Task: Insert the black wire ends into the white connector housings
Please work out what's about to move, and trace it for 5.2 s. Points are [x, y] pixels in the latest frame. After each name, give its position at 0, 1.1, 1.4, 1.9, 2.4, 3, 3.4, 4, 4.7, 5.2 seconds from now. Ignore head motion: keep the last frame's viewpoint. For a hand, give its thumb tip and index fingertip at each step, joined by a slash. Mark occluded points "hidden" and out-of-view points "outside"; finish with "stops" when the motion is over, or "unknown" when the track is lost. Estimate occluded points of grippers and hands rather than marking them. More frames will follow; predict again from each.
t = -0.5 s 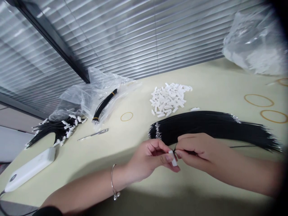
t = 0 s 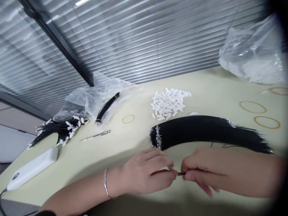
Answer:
white connector housing: hidden [182, 183] [181, 183] [177, 173] [164, 147] [165, 151] [165, 150] [166, 152] stops
small bunch of black wires: [181, 174] [218, 194] [216, 193] [214, 183] [184, 148] [173, 154] [173, 154] hidden hidden hidden
small bunch of black wires: hidden hidden hidden [167, 135] [191, 175] [176, 154] [176, 153] [173, 154] [171, 158] [171, 157]
left hand: [177, 175]/[174, 186] [188, 193]/[185, 187] [188, 196]/[184, 186] [184, 179]/[177, 173] [167, 147]/[165, 145] [169, 149]/[169, 147] [169, 149]/[169, 147] [171, 152]/[169, 149] [169, 157]/[167, 154] [171, 157]/[168, 155]
right hand: [189, 173]/[196, 186] [167, 135]/[167, 141] [165, 136]/[166, 144] [168, 133]/[171, 141] [186, 159]/[191, 171] [184, 158]/[188, 165] [183, 156]/[188, 164] [177, 158]/[183, 166] [173, 159]/[178, 168] [172, 157]/[178, 167]

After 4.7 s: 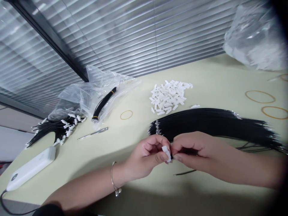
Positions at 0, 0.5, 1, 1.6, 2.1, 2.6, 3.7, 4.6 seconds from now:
white connector housing: [167, 154] [167, 152] [167, 151] [167, 151] [163, 141] [166, 146] [160, 141] [167, 152]
small bunch of black wires: [172, 155] [172, 154] [172, 152] [172, 154] [170, 144] [172, 147] [197, 146] [178, 156]
single black wire: [185, 173] [185, 173] [185, 173] [185, 173] [185, 173] [185, 173] [180, 172] [177, 152]
left hand: [171, 155]/[168, 151] [173, 155]/[169, 152] [170, 153]/[168, 152] [172, 153]/[170, 152] [164, 140]/[166, 139] [170, 143]/[169, 143] [162, 136]/[163, 136] [170, 152]/[170, 144]
right hand: [175, 156]/[180, 165] [173, 154]/[180, 164] [177, 152]/[187, 164] [175, 153]/[186, 165] [175, 143]/[176, 151] [178, 147]/[184, 156] [195, 170]/[181, 168] [188, 149]/[183, 159]

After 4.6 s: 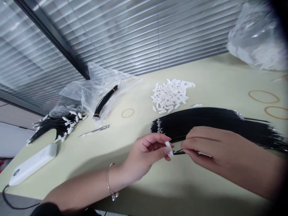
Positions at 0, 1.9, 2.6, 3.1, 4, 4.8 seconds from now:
white connector housing: [169, 149] [183, 175] [182, 171] [182, 171] [165, 141] [167, 144]
small bunch of black wires: [180, 154] [230, 175] [224, 172] [225, 172] [180, 145] [179, 148]
small bunch of black wires: hidden hidden [169, 118] [167, 121] [176, 137] [175, 139]
left hand: [172, 150]/[172, 141] [191, 179]/[186, 173] [197, 185]/[186, 169] [196, 184]/[186, 169] [170, 142]/[166, 135] [172, 145]/[169, 139]
right hand: [191, 148]/[185, 157] [189, 130]/[189, 132] [168, 119]/[169, 122] [166, 122]/[168, 127] [179, 135]/[185, 144] [182, 137]/[185, 146]

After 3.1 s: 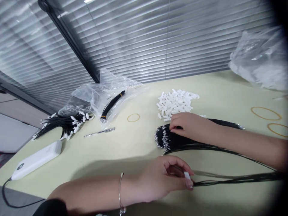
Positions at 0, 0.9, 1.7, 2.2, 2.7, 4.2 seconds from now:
white connector housing: [188, 178] [173, 147] [175, 150] stops
small bunch of black wires: [232, 181] [187, 151] [187, 154] [187, 155] stops
small bunch of black wires: [173, 128] [183, 144] [182, 146] stops
left hand: [203, 191]/[192, 177] [178, 148]/[174, 141] [180, 151]/[177, 145] [181, 153]/[176, 144] stops
right hand: [172, 129]/[174, 134] [186, 142]/[191, 152] [189, 144]/[192, 154] [189, 148]/[194, 157] [191, 148]/[195, 157] [183, 149]/[191, 157]

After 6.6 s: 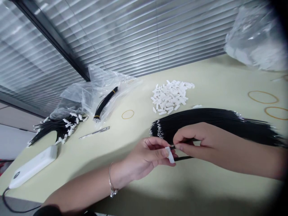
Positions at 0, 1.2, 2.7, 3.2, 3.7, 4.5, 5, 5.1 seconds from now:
white connector housing: [170, 155] [172, 156] outside [179, 209] [179, 187] [180, 187] [180, 185] [180, 183]
small bunch of black wires: [183, 158] [182, 161] hidden hidden [245, 208] [240, 206] [236, 203] [235, 201]
small bunch of black wires: [174, 147] [175, 151] outside outside [246, 191] [237, 190] [233, 189] [232, 187]
right hand: [176, 147]/[180, 158] [181, 151]/[186, 164] unknown

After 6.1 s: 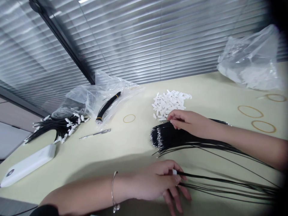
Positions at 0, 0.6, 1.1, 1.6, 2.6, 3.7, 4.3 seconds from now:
white connector housing: [175, 173] [169, 160] [167, 151] [169, 154] [170, 155] [167, 151] [167, 151]
small bunch of black wires: [223, 193] [218, 175] [213, 173] [185, 161] [183, 161] hidden hidden
small bunch of black wires: [220, 181] [216, 168] [184, 147] [178, 146] [178, 147] [175, 146] [175, 147]
small bunch of black wires: [171, 121] [181, 130] [191, 153] [180, 151] [182, 157] [179, 156] [179, 155]
left hand: [188, 179]/[182, 180] [179, 160]/[174, 168] [175, 156]/[171, 151] [176, 156]/[174, 153] [175, 156]/[173, 151] [173, 151]/[170, 150] [173, 152]/[170, 149]
right hand: [171, 121]/[170, 124] [181, 129]/[187, 136] [197, 150]/[210, 161] [186, 153]/[195, 163] [194, 162]/[201, 170] [189, 163]/[197, 167] [188, 160]/[195, 164]

